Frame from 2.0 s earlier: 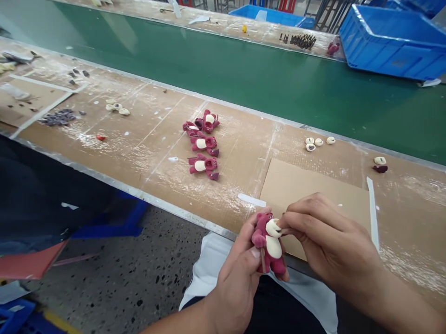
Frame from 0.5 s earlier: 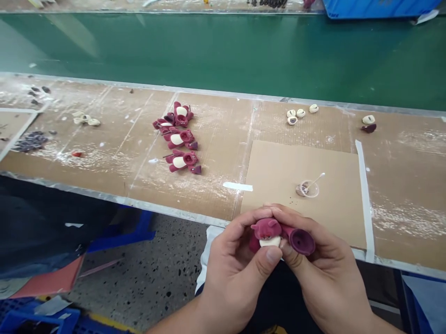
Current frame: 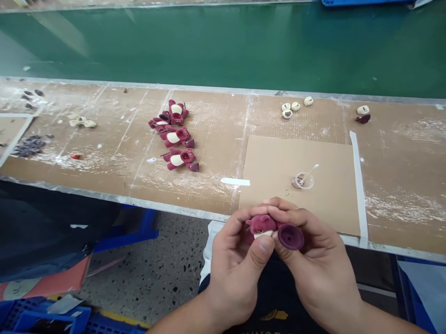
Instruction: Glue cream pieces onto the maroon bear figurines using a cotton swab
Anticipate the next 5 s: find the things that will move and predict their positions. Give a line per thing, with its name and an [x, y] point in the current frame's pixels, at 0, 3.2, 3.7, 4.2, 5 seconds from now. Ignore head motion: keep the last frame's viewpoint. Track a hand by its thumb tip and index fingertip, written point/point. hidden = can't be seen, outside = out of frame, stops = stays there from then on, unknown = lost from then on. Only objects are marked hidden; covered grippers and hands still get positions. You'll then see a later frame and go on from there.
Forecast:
maroon bear figurine: [179, 160] [178, 162] [223, 190] [268, 212] [305, 228]
cotton swab: [310, 173] [310, 173] [307, 172] [307, 168] [321, 162]
left hand: [272, 231]/[271, 213] [182, 164]/[174, 152] [235, 192]/[233, 174] [289, 224]/[271, 200] [332, 261]/[307, 206]

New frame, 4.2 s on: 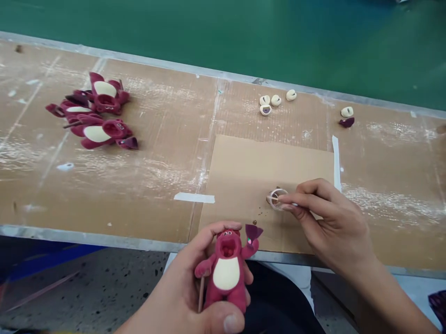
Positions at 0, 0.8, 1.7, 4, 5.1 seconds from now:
maroon bear figurine: [226, 269] [278, 273] [277, 250] [270, 277] [275, 248]
cotton swab: [284, 201] [305, 197] [306, 194] [315, 226] [305, 236]
left hand: [250, 317]/[239, 229] outside/[282, 235] [298, 289]/[289, 233] [295, 330]/[275, 244] [303, 270]/[287, 220]
right hand: [291, 201]/[281, 200] [305, 194]/[307, 192] [306, 189]/[309, 194] [305, 225]/[315, 224] [298, 235]/[299, 238]

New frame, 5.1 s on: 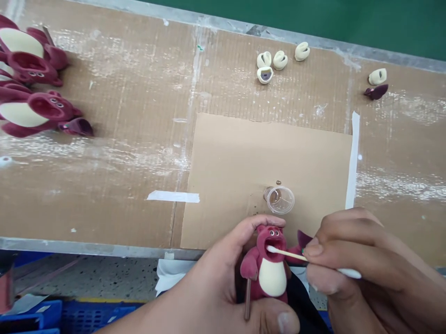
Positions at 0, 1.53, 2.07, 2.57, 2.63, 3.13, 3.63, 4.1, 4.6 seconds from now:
maroon bear figurine: [270, 272] [256, 279] [232, 277] [239, 264] [240, 267] [235, 269] [233, 272] [233, 288] [219, 288]
cotton swab: [314, 262] [346, 222] [291, 201] [333, 255] [305, 261] [268, 255] [266, 270] [265, 275] [277, 241]
left hand: [310, 318]/[288, 228] [267, 284]/[253, 224] [247, 273]/[227, 223] [256, 264]/[235, 217] [256, 266]/[235, 218] [253, 268]/[232, 224] [248, 268]/[224, 224] [241, 275]/[223, 238] [239, 282]/[213, 231]
right hand: [304, 259]/[305, 265] [328, 219]/[333, 219] [290, 198]/[288, 199] [320, 245]/[322, 247] [297, 260]/[299, 266] [258, 259]/[263, 284] [252, 275]/[260, 293] [256, 270]/[253, 301] unknown

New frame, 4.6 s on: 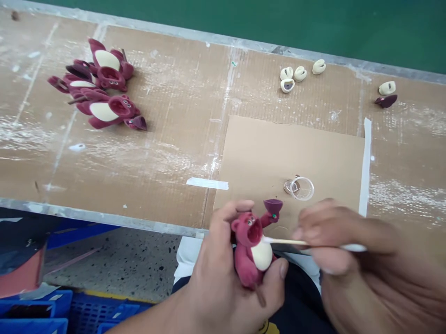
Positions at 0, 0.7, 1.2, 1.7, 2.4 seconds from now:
maroon bear figurine: [254, 249] [209, 250] [254, 257] [260, 267] [261, 270]
cotton swab: [304, 211] [311, 190] [302, 216] [287, 259] [284, 262]
left hand: [267, 251]/[250, 203] [181, 234]/[253, 220] [272, 285]/[263, 210] [291, 295]/[271, 212] [290, 307]/[269, 217]

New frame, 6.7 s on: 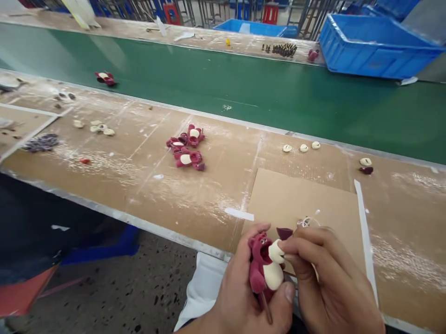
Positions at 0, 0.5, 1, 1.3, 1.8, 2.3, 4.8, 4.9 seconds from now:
maroon bear figurine: [268, 269] [278, 279] [273, 286] [285, 295] outside outside hidden hidden
maroon bear figurine: [189, 160] [189, 160] [189, 160] [189, 160] [189, 160] [189, 160] hidden [281, 287]
cream muzzle piece: [277, 251] [283, 263] [282, 272] [280, 289] outside outside hidden hidden
left hand: [289, 285]/[267, 227] [300, 295]/[277, 226] [299, 317]/[278, 231] [275, 286]/[280, 249] outside [335, 326]/[337, 302] unknown
right hand: [294, 251]/[280, 249] [306, 272]/[285, 265] [306, 280]/[282, 276] [304, 300]/[308, 262] outside/[355, 329] outside/[325, 288] [324, 224]/[311, 222] [324, 226]/[312, 223]

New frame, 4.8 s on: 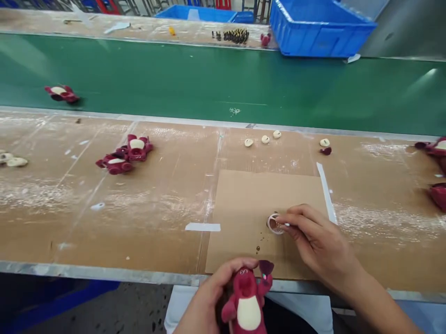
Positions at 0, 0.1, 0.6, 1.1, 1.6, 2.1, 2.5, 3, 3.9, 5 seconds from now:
maroon bear figurine: hidden [253, 305] [266, 289] [275, 286] [276, 290] [277, 296] [277, 300] [255, 282] [256, 271] [259, 269]
cotton swab: [282, 223] [283, 223] [286, 226] [305, 224] [287, 258] [292, 262] [291, 271] [285, 222] [296, 223] [272, 258]
right hand: [290, 222]/[276, 223] [290, 224]/[277, 224] [290, 226]/[282, 224] [305, 226]/[306, 219] [289, 255]/[284, 251] [292, 258]/[287, 262] [288, 264]/[282, 266] [291, 221]/[284, 219] [296, 224]/[292, 220] [280, 255]/[267, 268]

